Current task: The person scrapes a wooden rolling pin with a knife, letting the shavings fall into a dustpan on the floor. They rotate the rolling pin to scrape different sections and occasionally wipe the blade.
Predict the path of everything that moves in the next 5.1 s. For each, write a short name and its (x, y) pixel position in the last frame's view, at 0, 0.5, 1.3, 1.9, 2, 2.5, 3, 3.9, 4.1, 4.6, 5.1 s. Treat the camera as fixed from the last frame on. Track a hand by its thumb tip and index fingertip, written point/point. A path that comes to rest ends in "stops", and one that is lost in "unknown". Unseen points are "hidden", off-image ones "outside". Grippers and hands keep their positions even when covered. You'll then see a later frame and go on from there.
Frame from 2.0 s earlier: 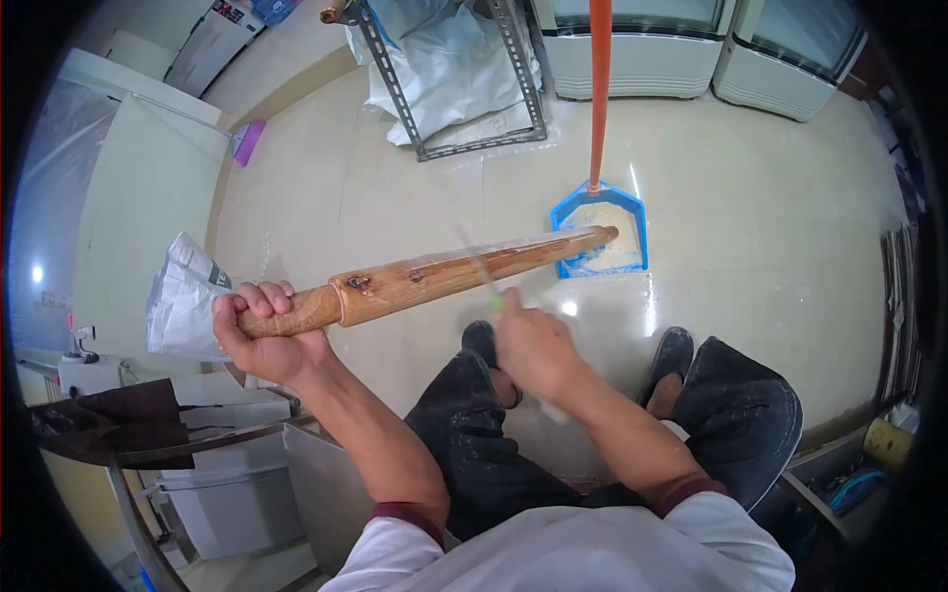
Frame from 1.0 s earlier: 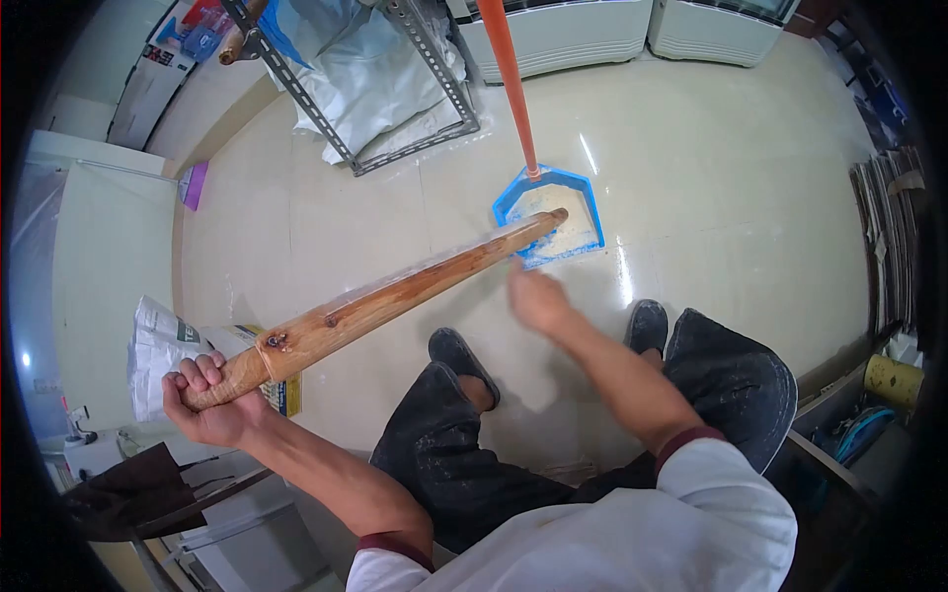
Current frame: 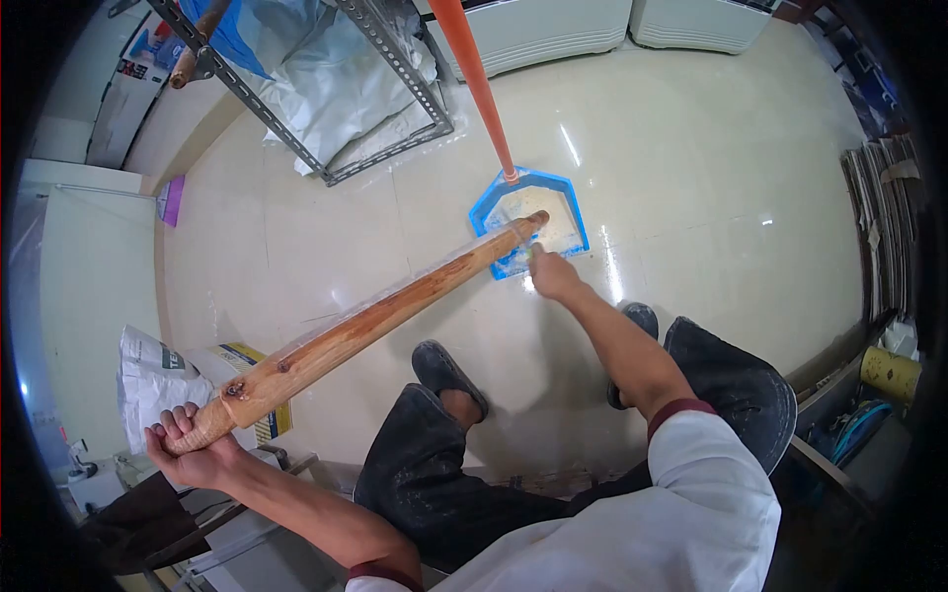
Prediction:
long wooden rolling pin: (370, 324) (347, 335) (371, 320) (352, 341) (343, 350) (316, 371) (300, 387) (332, 365) (337, 349) (357, 322) (363, 305)
green-handled knife: (530, 249) (327, 378) (536, 226) (342, 353) (289, 388) (351, 377) (374, 360) (444, 313) (509, 264) (484, 276) (537, 247)
left hand: (146, 428)/(164, 437) (142, 411)/(161, 418) (148, 412)/(168, 424) (150, 415)/(169, 424) (150, 417)/(168, 426) (150, 424)/(168, 432) (149, 430)/(170, 440) (155, 425)/(169, 431) (150, 416)/(170, 426) (150, 404)/(168, 415) (142, 385)/(158, 394)
right hand: (531, 261)/(538, 257) (370, 414)/(367, 388) (540, 247)/(547, 241) (363, 385)/(373, 363) (325, 413)/(333, 385) (378, 402)/(395, 389) (388, 393)/(401, 379) (459, 342)/(466, 329) (506, 288)/(516, 279) (494, 294)/(502, 283) (535, 260)/(541, 250)

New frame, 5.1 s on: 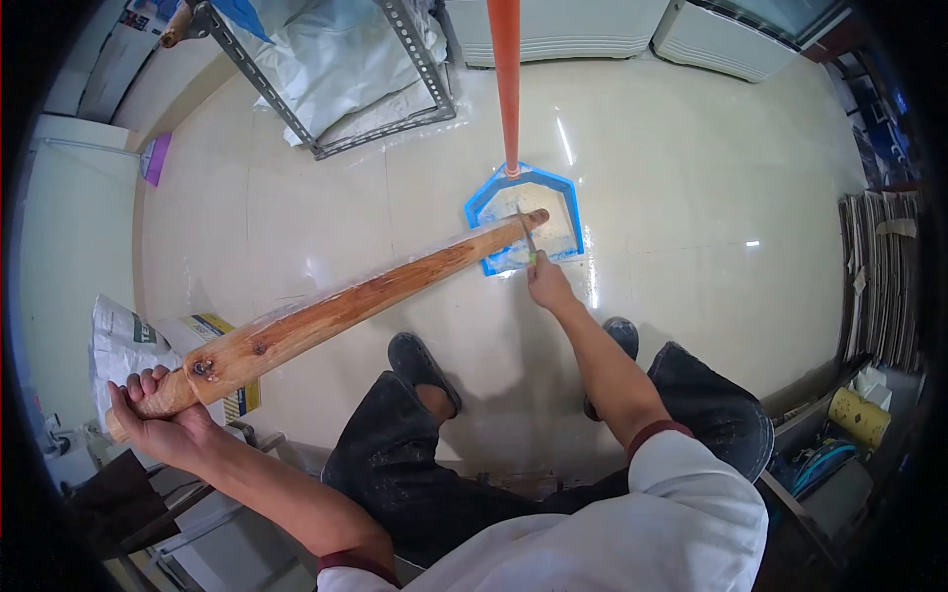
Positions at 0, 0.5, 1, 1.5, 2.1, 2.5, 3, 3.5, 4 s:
long wooden rolling pin: (348, 306) (346, 300) (330, 292) (305, 314) (322, 292) (309, 332) (237, 562) outside (238, 576)
green-handled knife: (532, 252) (492, 263) (438, 284) (418, 300) (502, 256) (531, 282) (604, 291) (634, 243) (636, 269)
left hand: (112, 387)/(128, 397) (107, 383)/(128, 387) (102, 365)/(121, 366) (110, 380)/(117, 377) (119, 371)/(123, 368) (104, 386)/(117, 390) (125, 524)/(141, 510) unknown
right hand: (528, 265)/(535, 256) (498, 283)/(504, 270) (454, 302)/(462, 288) (428, 325)/(440, 301) (497, 271)/(506, 260) (522, 298)/(519, 302) (612, 336)/(611, 328) (637, 287)/(635, 290) (642, 307)/(651, 313)

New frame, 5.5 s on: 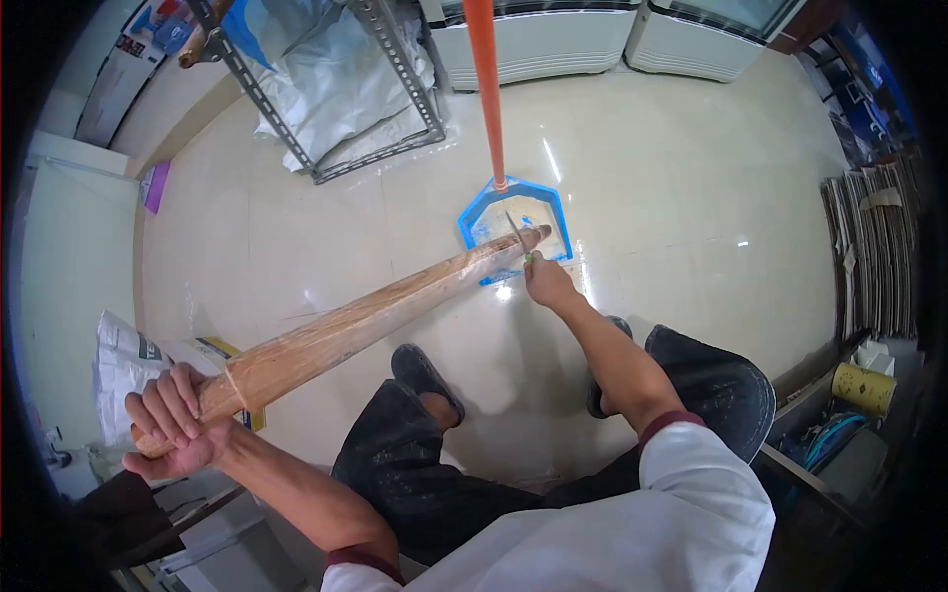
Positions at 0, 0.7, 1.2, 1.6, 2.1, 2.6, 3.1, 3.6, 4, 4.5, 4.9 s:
long wooden rolling pin: (367, 318) (359, 334) (325, 387) (289, 431) (307, 435) (323, 443) (311, 453) (315, 449) (309, 441) (328, 404) (319, 409)
green-handled knife: (526, 249) (541, 258) (341, 381) (376, 360) (386, 366) (346, 416) (405, 370) (388, 384) (464, 325) (453, 327) (369, 377)
left hand: (129, 464)/(157, 438) (141, 475)/(168, 456) (130, 488)/(164, 470) (131, 492)/(167, 476) (148, 512)/(179, 490) (177, 543)/(196, 515) (159, 539)/(184, 509) (154, 527)/(188, 514) (138, 519)/(178, 496) (130, 483)/(164, 477) (128, 477)/(161, 472)
right hand: (528, 266)/(535, 265) (542, 272)/(549, 271) (370, 419)/(387, 394) (386, 401)/(408, 381) (402, 410)/(418, 382) (376, 458)/(395, 433) (415, 410)/(431, 387) (399, 418)/(417, 404) (462, 346)/(473, 343) (446, 361)/(459, 348) (385, 411)/(401, 397)

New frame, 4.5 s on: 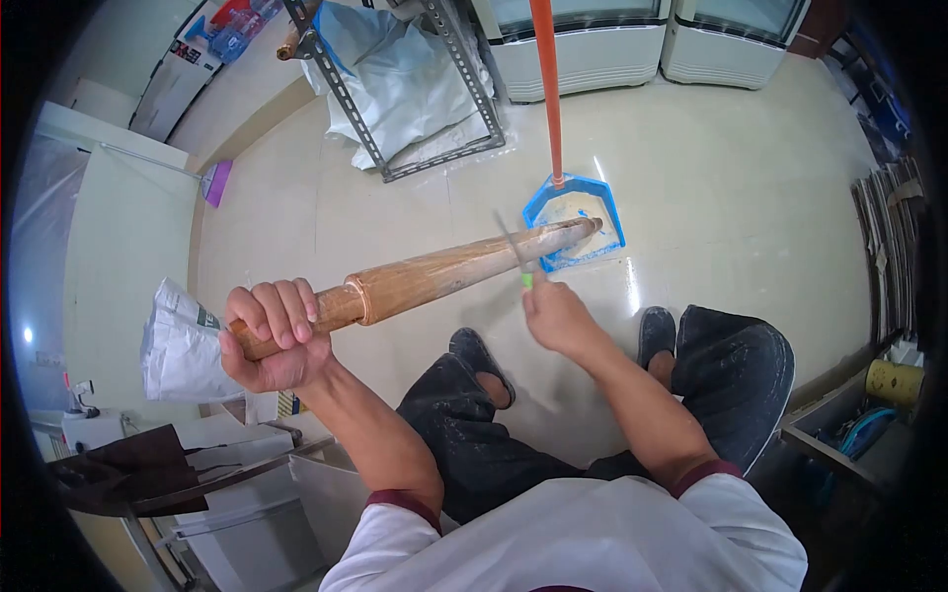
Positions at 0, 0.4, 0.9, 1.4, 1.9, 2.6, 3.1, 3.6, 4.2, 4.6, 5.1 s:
long wooden rolling pin: (441, 272) (434, 273) (438, 274) (444, 262) (452, 254) (458, 252) (457, 253) (452, 254) (449, 255) (429, 251) (366, 266)
green-handled knife: (524, 271) (459, 290) (468, 289) (536, 266) (554, 255) (552, 247) (581, 239) (550, 249) (524, 259) (590, 246) (422, 277)
left hand: (218, 335)/(259, 336) (219, 328)/(259, 329) (222, 325)/(258, 329) (217, 318)/(250, 328) (219, 303)/(247, 316) (222, 303)/(244, 313) (224, 302)/(242, 313) (223, 311)/(244, 319) (222, 314)/(245, 321) (208, 293)/(236, 292) (238, 281)/(258, 291)
right hand: (517, 298)/(528, 292) (470, 318)/(483, 312) (476, 322)/(484, 314) (540, 284)/(546, 276) (551, 277)/(555, 269) (561, 261)/(566, 257) (586, 251)/(592, 250) (550, 254)/(552, 262) (529, 271)/(534, 278) (590, 257)/(595, 259) (425, 302)/(440, 287)

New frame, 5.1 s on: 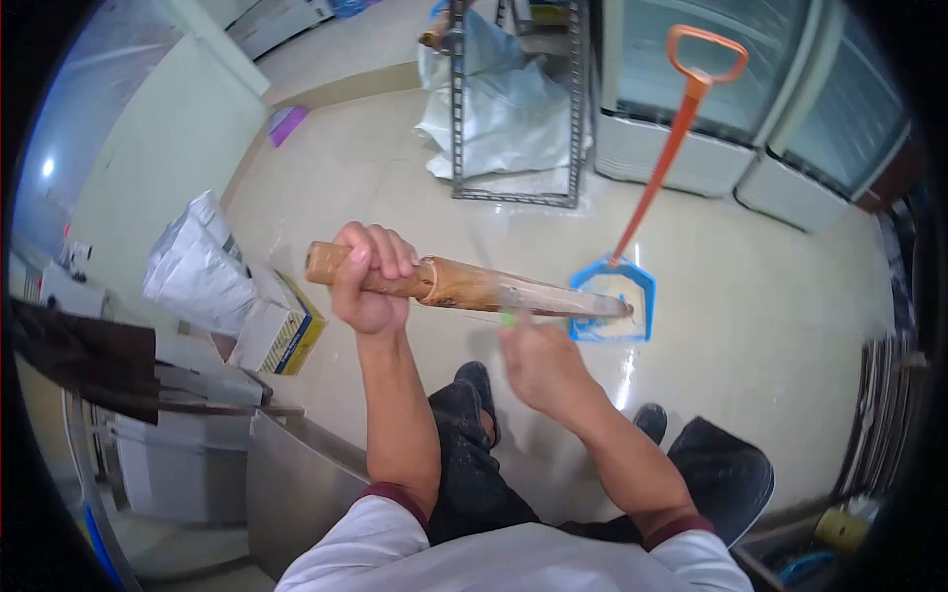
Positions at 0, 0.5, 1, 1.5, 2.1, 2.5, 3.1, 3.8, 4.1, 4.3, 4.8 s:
long wooden rolling pin: (489, 290) (524, 298) (546, 298) (578, 291) (613, 319) (615, 320) (598, 331) (584, 309) (563, 299) (558, 295) (554, 304)
green-handled knife: (508, 312) (602, 317) (597, 319) (616, 314) (631, 348) (635, 334) (606, 339) (611, 327) (599, 330) (626, 329) (624, 330)
left hand: (352, 247)/(363, 265) (348, 271)/(363, 285) (371, 281)/(374, 291) (466, 314)/(448, 319) (572, 459)/(557, 434) (562, 447)/(537, 424) (471, 318)/(469, 329) (441, 291)/(439, 305) (409, 281)/(407, 298) (406, 278)/(405, 290) (386, 281)/(392, 294)
right hand: (505, 336)/(518, 327) (592, 331)/(594, 335) (593, 335)/(595, 333) (615, 328)/(619, 326) (627, 362)/(632, 360) (631, 343)/(634, 345) (600, 358)/(605, 355) (607, 339)/(609, 343) (597, 338)/(602, 344) (623, 336)/(624, 345) (619, 337)/(620, 347)

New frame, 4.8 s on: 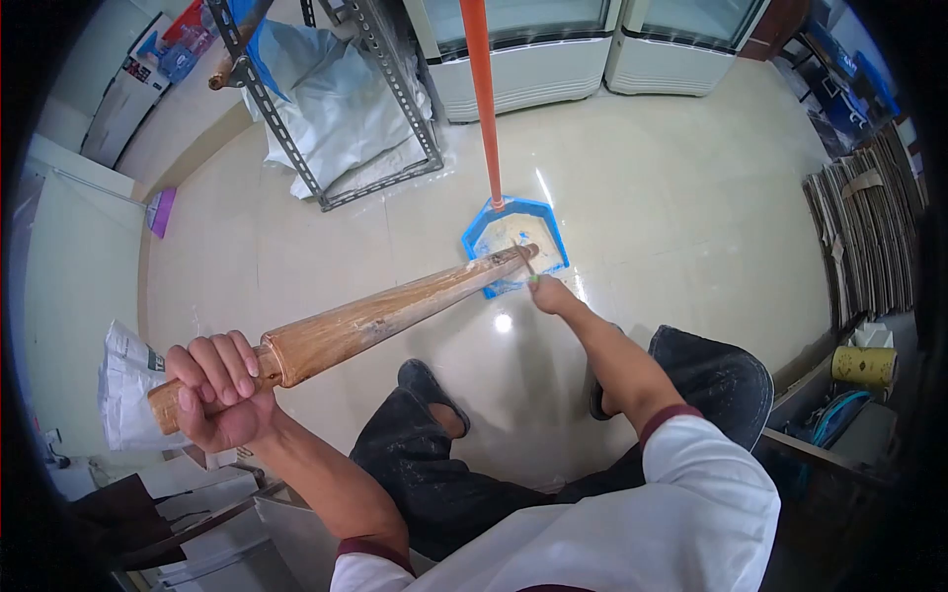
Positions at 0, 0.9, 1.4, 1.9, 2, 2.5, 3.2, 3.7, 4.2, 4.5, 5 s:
long wooden rolling pin: (370, 321) (340, 355) (304, 367) (281, 398) (276, 397) (298, 363) (288, 367) (300, 361) stops
green-handled knife: (532, 272) (358, 335) (577, 333) (657, 256) (648, 248) (613, 262) (585, 286) (567, 274) (492, 308) (466, 321) (384, 336)
left hand: (182, 392)/(201, 395) (174, 375)/(195, 386) (163, 358)/(173, 367) (150, 348)/(161, 347) (151, 351)/(164, 350) (160, 338)/(164, 331) (153, 343)/(152, 325) (154, 342)/(149, 323) (157, 339)/(153, 325) stops
right hand: (529, 282)/(537, 290) (375, 362)/(394, 360) (576, 341)/(577, 335) (649, 281)/(646, 288) (640, 267)/(634, 276) (606, 285)/(603, 279) (592, 296)/(590, 277) (560, 291)/(555, 285) (484, 328)/(504, 322) (473, 313)/(418, 306) (393, 366)/(387, 329)

